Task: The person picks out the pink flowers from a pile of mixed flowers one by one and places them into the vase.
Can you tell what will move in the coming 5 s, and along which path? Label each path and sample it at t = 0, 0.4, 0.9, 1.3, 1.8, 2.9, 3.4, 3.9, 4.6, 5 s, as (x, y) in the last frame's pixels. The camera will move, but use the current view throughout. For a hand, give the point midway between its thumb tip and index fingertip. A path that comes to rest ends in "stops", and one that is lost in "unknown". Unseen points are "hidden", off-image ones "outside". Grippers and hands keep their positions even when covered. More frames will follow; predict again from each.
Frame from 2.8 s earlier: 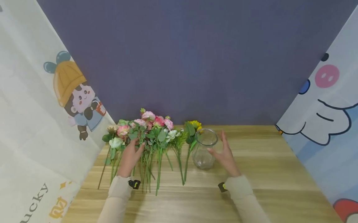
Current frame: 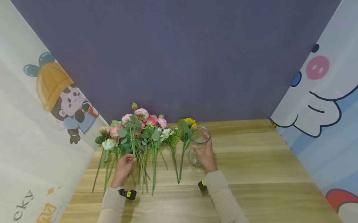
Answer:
light pink peony stem with two blooms and a bud: (134, 127) (131, 124) (133, 120) (138, 117) (145, 116) (183, 114) (192, 117) (201, 125) (206, 127) (210, 123)
left hand: (135, 159) (134, 156) (137, 152) (142, 150) (148, 150) (178, 151) (183, 154) (186, 155) (190, 155) (191, 154)
right hand: (199, 140) (199, 139) (200, 139) (201, 138) (209, 139) (207, 141) (194, 141) (194, 141) (198, 142) (200, 138)

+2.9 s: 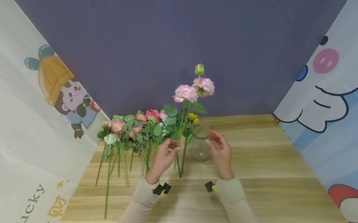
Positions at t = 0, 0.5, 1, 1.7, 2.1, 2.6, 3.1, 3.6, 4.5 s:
light pink peony stem with two blooms and a bud: (186, 109) (196, 112) (205, 119) (210, 122) (214, 118) (224, 112) (236, 106) (247, 100) (255, 94)
left hand: (181, 146) (186, 150) (189, 151) (193, 151) (194, 149) (190, 151) (179, 151) (171, 151) (161, 157)
right hand: (210, 137) (197, 137) (197, 137) (201, 137) (203, 134) (211, 129) (220, 122) (228, 116) (236, 108)

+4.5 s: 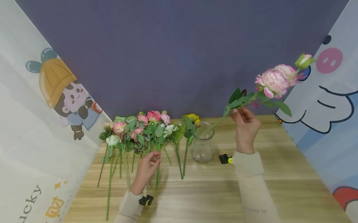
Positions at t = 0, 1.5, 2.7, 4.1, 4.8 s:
light pink peony stem with two blooms and a bud: (257, 95) (230, 108) (219, 113) (210, 116) (209, 116)
right hand: (237, 109) (219, 120) (213, 127) (211, 126) (219, 131)

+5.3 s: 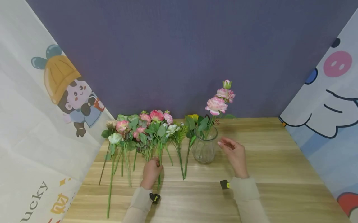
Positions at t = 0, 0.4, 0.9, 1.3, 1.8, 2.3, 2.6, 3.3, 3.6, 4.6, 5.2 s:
coral pink rose stem: (154, 128) (155, 128) (154, 128) (153, 125) (157, 119) (164, 116) (172, 116) (197, 121) (202, 123) (214, 125) (216, 126)
left hand: (161, 165) (163, 165) (162, 165) (161, 162) (163, 159) (167, 157) (172, 159) (186, 164) (190, 166) (194, 166) (194, 166)
right hand: (222, 141) (221, 145) (220, 148) (219, 149) (217, 150) (213, 151) (208, 151) (194, 149) (196, 147) (204, 145) (207, 143)

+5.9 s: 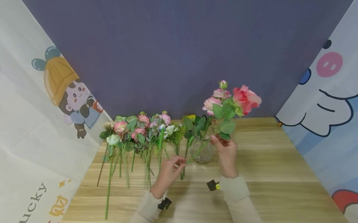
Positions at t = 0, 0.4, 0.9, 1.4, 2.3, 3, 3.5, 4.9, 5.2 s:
coral pink rose stem: (227, 121) (236, 119) (249, 115) (258, 114) (267, 110) (268, 108) (262, 110) (247, 112) (245, 113)
left hand: (187, 164) (181, 163) (174, 161) (169, 161) (161, 160) (157, 161) (158, 160) (153, 163) (152, 164)
right hand: (215, 136) (224, 132) (236, 127) (243, 123) (254, 118) (254, 117) (247, 120) (232, 122) (230, 122)

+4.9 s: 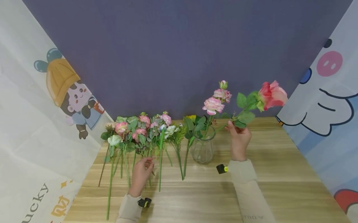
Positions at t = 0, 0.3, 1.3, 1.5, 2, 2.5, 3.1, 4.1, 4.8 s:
coral pink rose stem: (247, 112) (246, 113) (232, 114) (230, 115) (227, 119) (225, 121) (223, 121) (222, 123) (220, 126)
gray-green leafy sprig: (152, 139) (152, 139) (152, 139) (152, 139) (152, 139) (152, 139) (152, 139) (155, 133) (157, 133)
left hand: (154, 163) (153, 164) (150, 164) (149, 165) (148, 167) (148, 168) (149, 167) (152, 168) (154, 167)
right hand: (233, 122) (230, 122) (222, 126) (221, 127) (219, 131) (217, 132) (217, 132) (221, 133) (220, 137)

